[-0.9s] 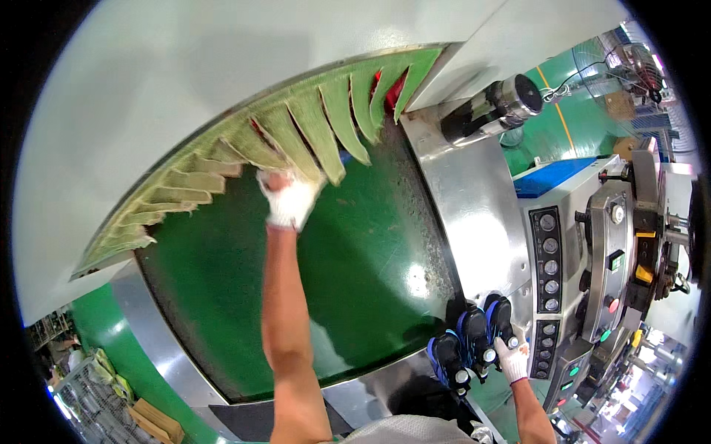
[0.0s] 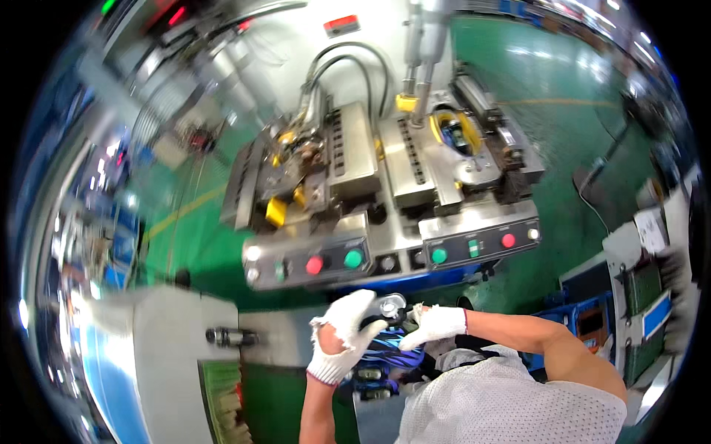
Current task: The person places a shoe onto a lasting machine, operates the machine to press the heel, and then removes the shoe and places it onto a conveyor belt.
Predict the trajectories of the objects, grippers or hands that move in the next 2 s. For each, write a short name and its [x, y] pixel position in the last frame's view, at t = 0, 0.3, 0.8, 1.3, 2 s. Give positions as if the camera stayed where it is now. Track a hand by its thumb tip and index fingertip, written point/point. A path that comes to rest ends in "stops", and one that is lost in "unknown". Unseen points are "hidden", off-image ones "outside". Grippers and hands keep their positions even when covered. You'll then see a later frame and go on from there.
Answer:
black and blue shoe: [389, 342] [498, 252] [543, 257] [500, 160] [457, 131]
black and blue shoe: [454, 134] [454, 134] [438, 154] [447, 177] [361, 431]
left hand: [384, 327]/[375, 298] [444, 193]/[434, 168] [444, 149]/[429, 140] [436, 194]/[420, 172] [361, 419]/[348, 429]
right hand: [406, 349]/[404, 325] [517, 271]/[495, 259] [550, 272]/[542, 265] [512, 175]/[510, 172] [464, 130]/[469, 117]

